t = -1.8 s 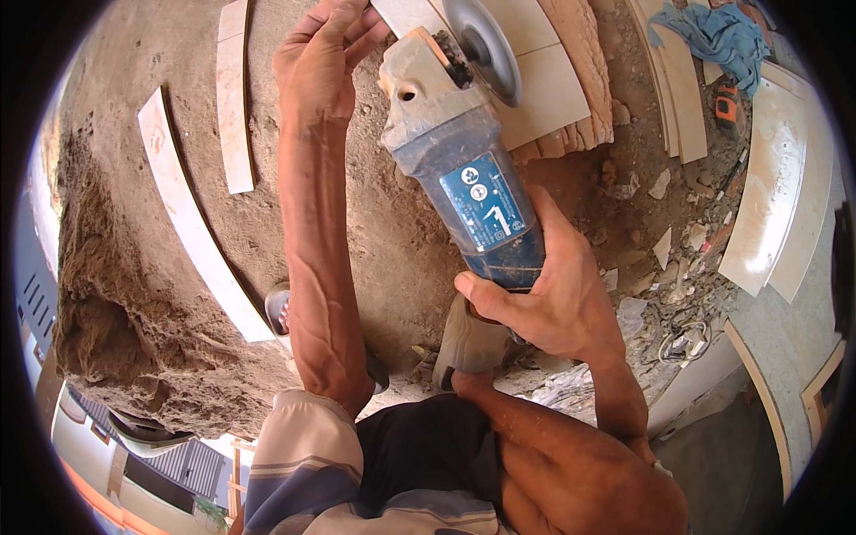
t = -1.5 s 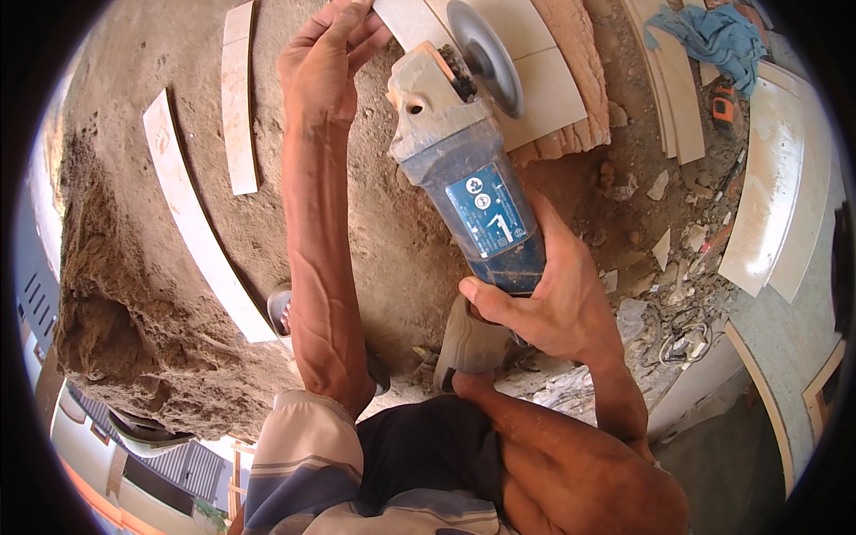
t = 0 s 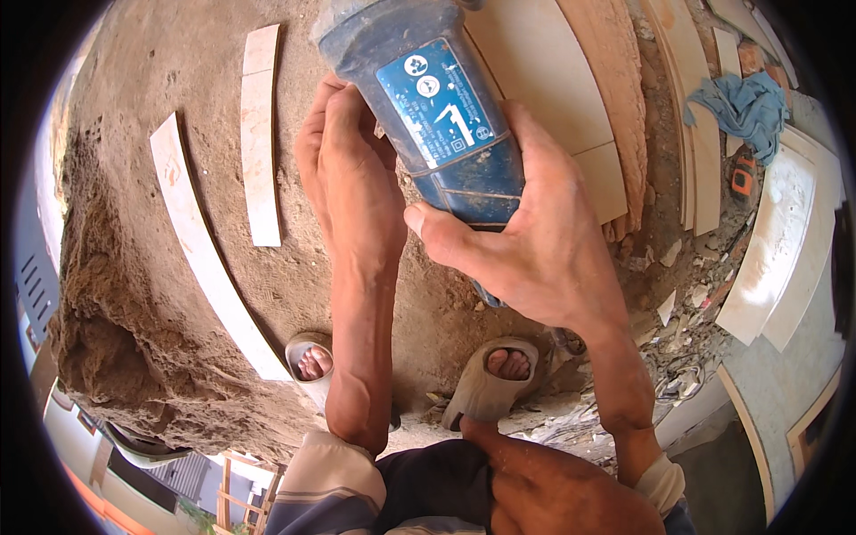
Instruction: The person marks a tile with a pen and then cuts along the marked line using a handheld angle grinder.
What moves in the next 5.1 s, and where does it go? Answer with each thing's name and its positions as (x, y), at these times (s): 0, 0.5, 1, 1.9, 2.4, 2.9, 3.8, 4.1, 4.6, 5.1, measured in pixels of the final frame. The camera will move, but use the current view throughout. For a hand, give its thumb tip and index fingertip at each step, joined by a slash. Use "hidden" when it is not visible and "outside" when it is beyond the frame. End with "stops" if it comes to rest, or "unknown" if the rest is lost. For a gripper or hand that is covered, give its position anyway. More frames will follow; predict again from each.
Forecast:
blue angle grinder: (425, 91) (426, 94) (427, 95) (433, 101) (437, 101) (436, 102) (413, 65) (402, 52) (399, 42) (408, 53)
wide cream tile with marked lines: (527, 70) (527, 70) (529, 72) (530, 78) (528, 78) (530, 78) (534, 60) (529, 51) (531, 48) (534, 54)
left hand: (342, 75)/(378, 68) (286, 56)/(409, 51) (424, 92)/(419, 81) (436, 91)/(426, 81) (435, 93)/(424, 85) (434, 96)/(422, 89) (426, 96)/(421, 89) (423, 102)/(420, 90) stops
right hand: (430, 213)/(463, 143) (431, 212)/(464, 142) (430, 216)/(467, 148) (430, 221)/(468, 155) (433, 223)/(468, 155) (433, 224)/(467, 157) (412, 184)/(452, 135) (401, 169)/(441, 126) (392, 163)/(435, 120) (406, 174)/(446, 128)

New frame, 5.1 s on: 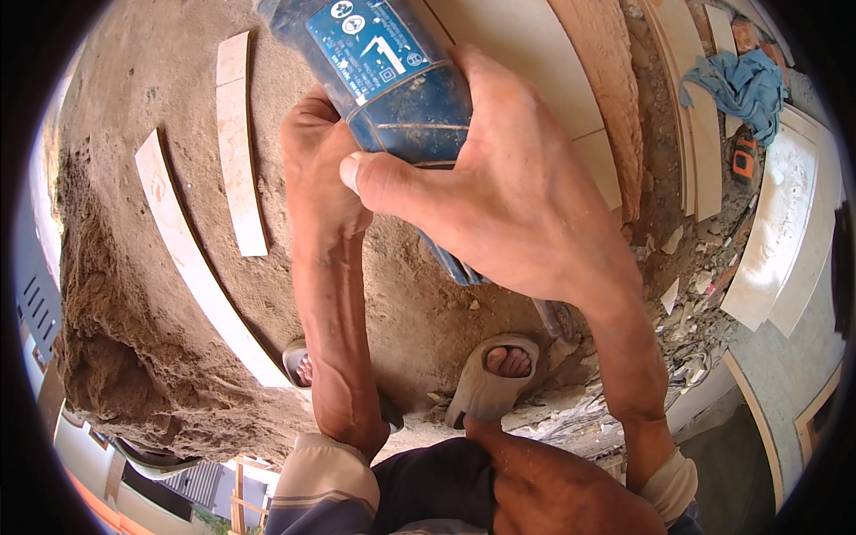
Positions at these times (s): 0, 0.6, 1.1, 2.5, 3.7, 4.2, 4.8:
blue angle grinder: (372, 48) (376, 54) (379, 62) (389, 76) (404, 93) stops
wide cream tile with marked lines: (506, 36) (506, 38) (506, 40) (511, 46) (508, 52) stops
right hand: (376, 177)/(421, 124) (380, 186)/(418, 130) (384, 190)/(422, 132) (405, 210)/(436, 148) (411, 231)/(452, 161) (414, 234)/(454, 164) (413, 241)/(459, 170)

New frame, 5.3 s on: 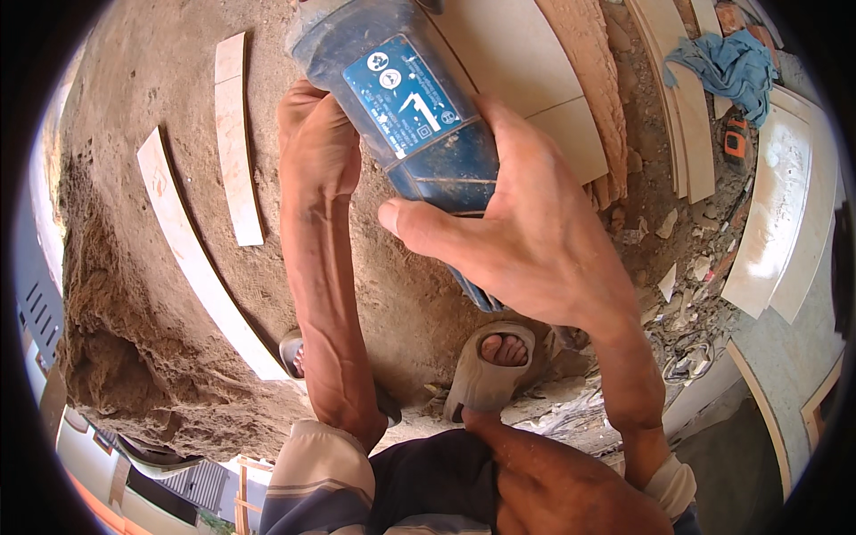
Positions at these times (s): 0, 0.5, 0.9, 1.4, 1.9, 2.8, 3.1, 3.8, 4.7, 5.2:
blue angle grinder: (396, 88) (399, 92) (398, 93) (407, 103) (407, 109) (417, 118) (421, 121) (426, 127) (433, 141) (439, 148)
wide cream tile with marked lines: (491, 44) (494, 46) (496, 45) (498, 48) (500, 51) (504, 53) (506, 54) (508, 57) (512, 62) (517, 65)
left hand: (370, 73)/(373, 64) (366, 73)/(372, 61) (364, 71)/(370, 60) (365, 69)/(368, 58) (361, 66)/(367, 57) (355, 60)/(364, 57) (353, 61)/(363, 58) (353, 62)/(359, 47) (358, 61)/(366, 42) (353, 64)/(366, 43)
right hand: (392, 216)/(443, 148) (394, 220)/(445, 151) (401, 221)/(448, 151) (406, 234)/(455, 161) (404, 237)/(452, 165) (412, 249)/(462, 182) (415, 251)/(463, 186) (418, 256)/(466, 191) (425, 268)/(474, 192) (434, 273)/(479, 197)

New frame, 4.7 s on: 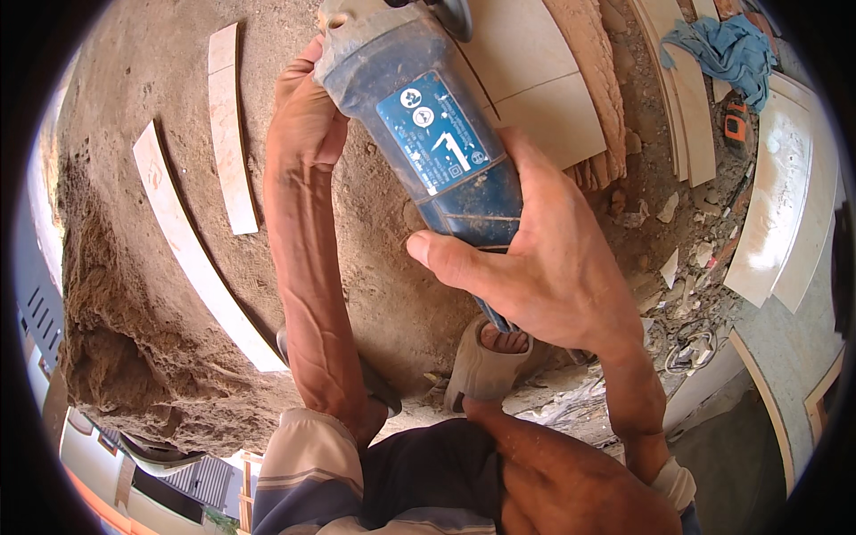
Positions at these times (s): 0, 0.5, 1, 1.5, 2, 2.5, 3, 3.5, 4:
blue angle grinder: (424, 118) (430, 125) (437, 133) (445, 140) (450, 148) (456, 152) (459, 159) (466, 165) (469, 168)
wide cream tile with marked lines: (506, 43) (510, 45) (513, 48) (515, 49) (519, 47) (522, 47) (524, 48) stops
left hand: (349, 46)/(358, 27) (344, 48)/(357, 27) (333, 45)/(352, 29) (308, 50)/(323, 42) (319, 46)/(333, 30) (320, 45)/(333, 28) (328, 29)/(350, 17) (339, 25)/(350, 13) (345, 19)/(345, 11)
right hand: (417, 245)/(468, 170) (427, 251)/(474, 176) (437, 259)/(483, 186) (444, 265)/(488, 190) (453, 273)/(492, 197) (459, 276)/(495, 200) (461, 285)/(497, 204) (465, 288)/(503, 205) (473, 289)/(503, 208)

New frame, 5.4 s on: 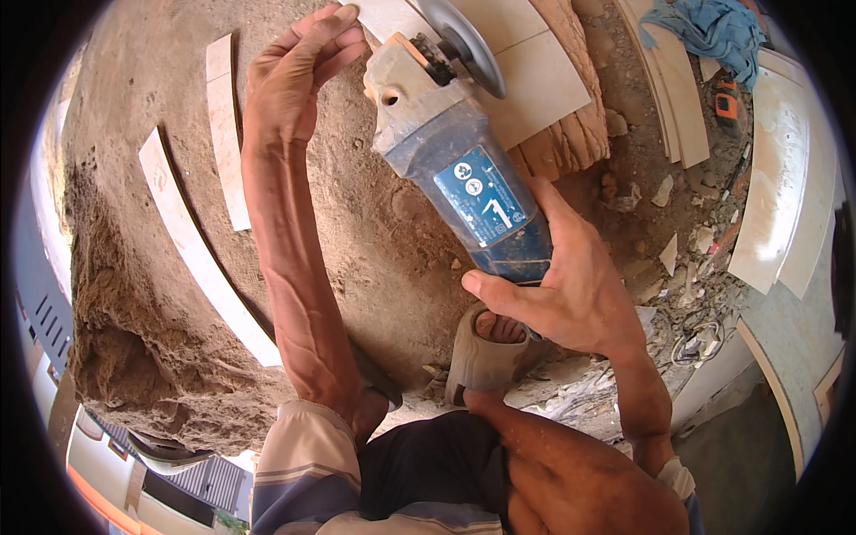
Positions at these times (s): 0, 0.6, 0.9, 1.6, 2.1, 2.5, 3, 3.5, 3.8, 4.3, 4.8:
blue angle grinder: (461, 167) (493, 197) (589, 211) (568, 147) (439, 65) (435, 57) (437, 57) (437, 57) (434, 58) (440, 62) (452, 78)
wide cream tile with marked lines: (508, 32) outside (443, 9) (392, 56) (358, 81) (361, 79) (363, 79) (363, 79) (362, 79) (363, 76) (358, 81)
left hand: (330, 21)/(331, 14) (344, 17)/(344, 15) outside (299, 115)/(320, 119) (317, 100)/(319, 88) stops
right hand: (470, 281)/(502, 205) (502, 316)/(529, 231) (560, 345)/(582, 255) (531, 282)/(568, 198) (441, 186)/(483, 117) (436, 171)/(467, 108) (438, 168)/(465, 106) (438, 167)/(465, 107) (435, 169)/(467, 109) (440, 175)/(471, 118) (451, 195)/(480, 130)

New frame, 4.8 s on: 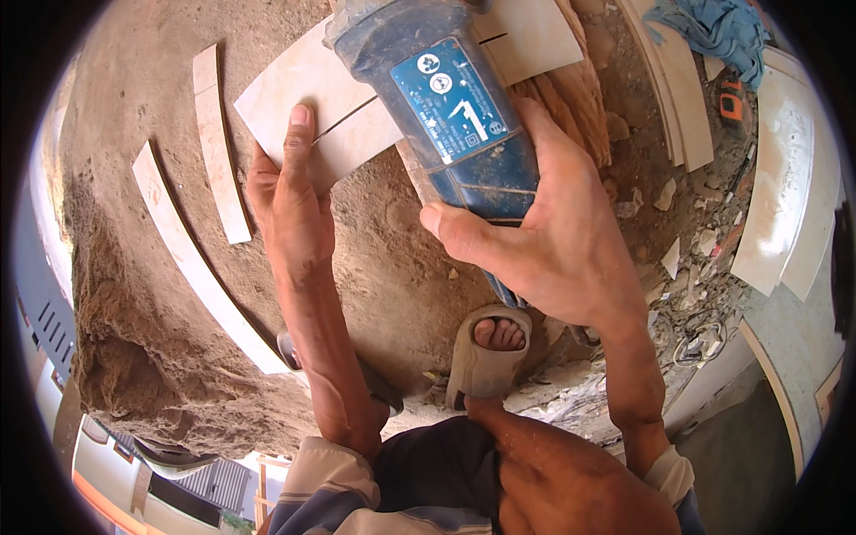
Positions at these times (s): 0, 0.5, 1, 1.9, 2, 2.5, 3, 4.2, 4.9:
blue angle grinder: (440, 88) (446, 104) (452, 114) (462, 130) (466, 131) (464, 127) (467, 124) (471, 138) (480, 147)
right hand: (441, 214)/(472, 142) (447, 222)/(475, 142) (451, 234)/(481, 160) (461, 249)/(488, 172) (462, 249)/(491, 174) (462, 245)/(488, 170) (461, 242)/(488, 170) (467, 253)/(493, 178) (473, 261)/(498, 186)

